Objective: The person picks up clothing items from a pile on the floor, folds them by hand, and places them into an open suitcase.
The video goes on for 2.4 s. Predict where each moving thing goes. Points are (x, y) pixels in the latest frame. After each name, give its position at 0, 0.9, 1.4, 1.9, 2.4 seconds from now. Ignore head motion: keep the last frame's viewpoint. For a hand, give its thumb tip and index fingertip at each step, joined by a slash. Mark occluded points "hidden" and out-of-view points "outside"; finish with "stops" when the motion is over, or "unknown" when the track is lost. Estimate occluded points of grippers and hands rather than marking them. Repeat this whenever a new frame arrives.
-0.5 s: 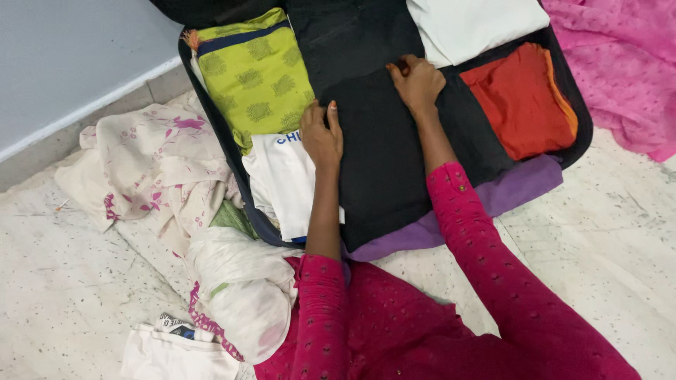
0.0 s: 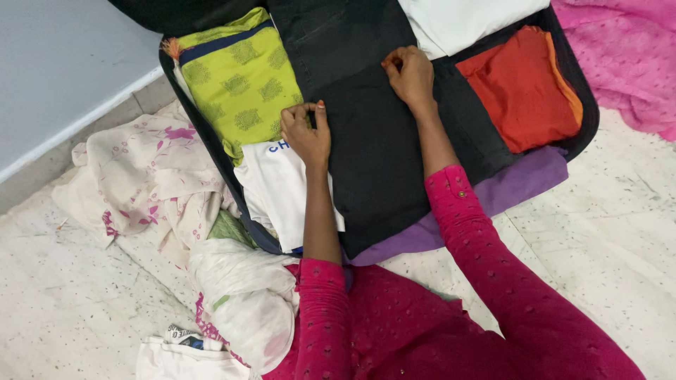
left hand: (319, 104)/(316, 111) (304, 108)/(301, 104) (381, 120)/(361, 92) (365, 123)/(348, 95) (370, 117)/(348, 94)
right hand: (386, 64)/(388, 63) (402, 45)/(404, 46) (403, 44)/(405, 49) (355, 92)/(354, 80) (383, 67)/(397, 50)

